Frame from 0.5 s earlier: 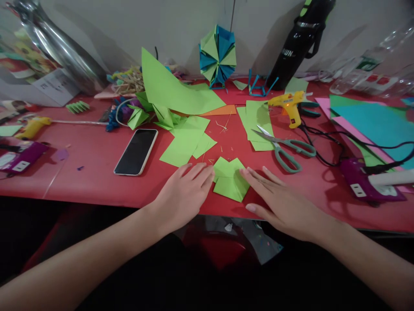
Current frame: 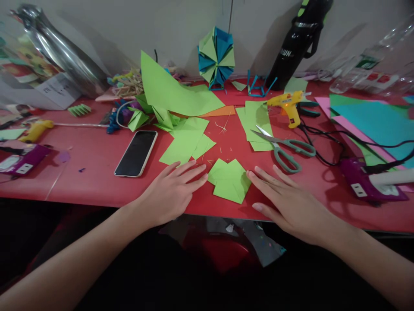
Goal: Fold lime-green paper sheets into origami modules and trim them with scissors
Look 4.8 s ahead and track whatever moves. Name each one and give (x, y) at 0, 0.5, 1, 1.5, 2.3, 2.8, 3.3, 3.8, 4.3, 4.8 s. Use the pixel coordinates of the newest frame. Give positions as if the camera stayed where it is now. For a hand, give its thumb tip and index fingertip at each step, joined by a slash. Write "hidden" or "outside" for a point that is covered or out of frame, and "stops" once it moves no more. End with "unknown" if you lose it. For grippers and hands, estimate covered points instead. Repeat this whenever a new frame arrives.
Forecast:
folded lime-green origami module: (230, 180) (231, 180) (228, 178) (228, 178) (233, 179) (234, 177) (225, 171) (225, 175) (231, 164) (218, 171)
left hand: (189, 188)/(207, 178) (210, 196)/(230, 176) (219, 201)/(227, 181) (222, 199)/(228, 181) (223, 195)/(230, 170) (219, 192)/(230, 167) (229, 174)/(217, 146) (221, 172)/(207, 167) (182, 132)/(179, 135) (222, 165)/(215, 147)
right hand: (254, 205)/(248, 171) (250, 204)/(243, 176) (227, 206)/(222, 176) (234, 195)/(229, 168) (242, 205)/(236, 168) (251, 173)/(248, 165) (238, 173)/(243, 170) (236, 180)/(251, 188) (242, 174)/(243, 172) (229, 177)/(229, 168)

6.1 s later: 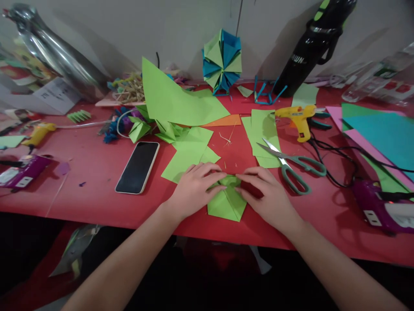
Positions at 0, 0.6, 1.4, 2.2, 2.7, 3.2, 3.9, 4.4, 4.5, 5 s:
left hand: (225, 185)/(226, 177) (230, 187)/(226, 181) (219, 195)/(227, 187) (220, 189)/(229, 190) (216, 194)/(225, 195) (223, 208)/(225, 201) (221, 208)/(231, 201) (217, 208)/(233, 199) (217, 208)/(233, 197) (214, 209)/(233, 195)
right hand: (241, 186)/(235, 178) (241, 186)/(239, 187) (246, 195)/(233, 192) (238, 196)/(233, 192) (240, 199)/(233, 199) (239, 206)/(231, 207) (243, 202)/(240, 190) (245, 202)/(236, 196) (245, 203)/(236, 196) (245, 205)/(237, 195)

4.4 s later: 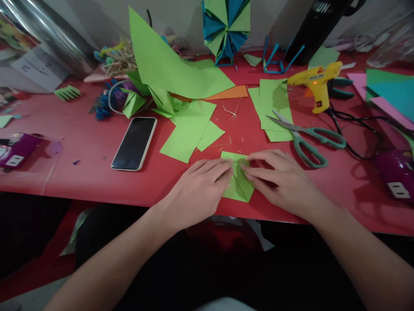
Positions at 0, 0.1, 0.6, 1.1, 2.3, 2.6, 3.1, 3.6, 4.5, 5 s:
folded lime-green origami module: (236, 177) (236, 177) (236, 176) (237, 176) (256, 145) (241, 161) stops
left hand: (220, 183)/(237, 174) (220, 183)/(237, 172) (216, 184)/(238, 171) (230, 190)/(239, 172) (232, 148)/(245, 155) (235, 175)/(237, 179) (236, 167)/(245, 167) (231, 167)/(236, 167) (228, 192)/(241, 174) (246, 211)/(243, 175)
right hand: (250, 177)/(241, 171) (250, 178)/(241, 172) (251, 180)/(241, 171) (257, 180)/(248, 165) (272, 156)/(259, 159) (256, 178)/(244, 182) (250, 171)/(247, 174) (249, 168)/(250, 172) (247, 167)/(255, 169) (257, 196)/(244, 174)

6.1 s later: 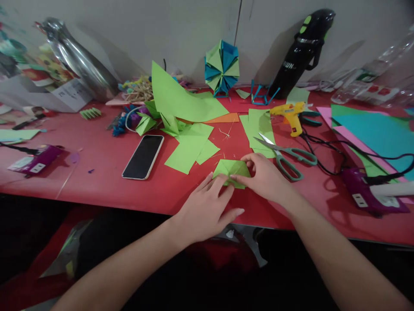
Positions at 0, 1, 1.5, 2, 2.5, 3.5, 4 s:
folded lime-green origami module: (232, 173) (225, 141) (215, 133) (213, 132) (220, 132) stops
scissors with gray-green handles: (280, 151) (280, 152) (281, 161) (274, 163) (254, 170) stops
left hand: (242, 211)/(235, 188) (223, 148)/(214, 153) (213, 143)/(207, 147) (212, 142)/(205, 147) (218, 145)/(209, 150) stops
right hand: (233, 174)/(242, 163) (281, 157)/(287, 149) (291, 174)/(294, 174) (261, 175)/(273, 170) (245, 183)/(257, 178) (245, 185)/(262, 183) (248, 185)/(259, 181)

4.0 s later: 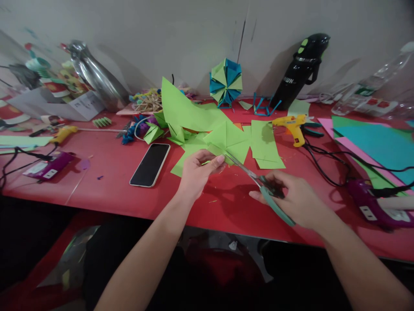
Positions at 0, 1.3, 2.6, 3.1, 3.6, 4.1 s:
folded lime-green origami module: (227, 143) (228, 143) (229, 144) (230, 145) (233, 146) (235, 149)

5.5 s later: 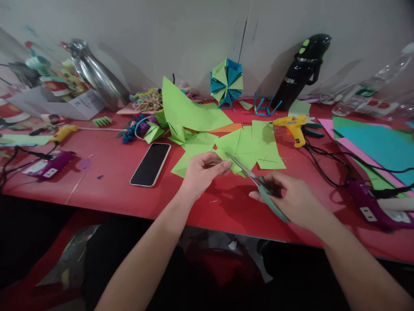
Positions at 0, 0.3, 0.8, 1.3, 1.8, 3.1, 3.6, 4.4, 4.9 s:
folded lime-green origami module: (239, 151) (239, 151) (239, 152) (239, 153) (241, 154) (233, 156) (249, 166) (225, 144) (226, 142)
scissors with gray-green handles: (258, 181) (257, 182) (257, 181) (260, 182) (256, 182) (294, 159) (289, 162) (268, 182) (264, 184)
left hand: (232, 163)/(227, 165) (233, 164)/(227, 165) (233, 165)/(228, 164) (234, 166)/(228, 165) (236, 168)/(229, 167) (223, 162)/(226, 161) (234, 171)/(247, 168) (221, 155)/(211, 153) (221, 155)/(212, 152)
right hand: (250, 196)/(266, 193) (250, 196)/(266, 193) (250, 196)/(266, 192) (254, 197)/(266, 194) (249, 197)/(263, 193) (281, 169)/(279, 173) (261, 169)/(267, 169) (258, 192)/(272, 188) (255, 197)/(269, 192)

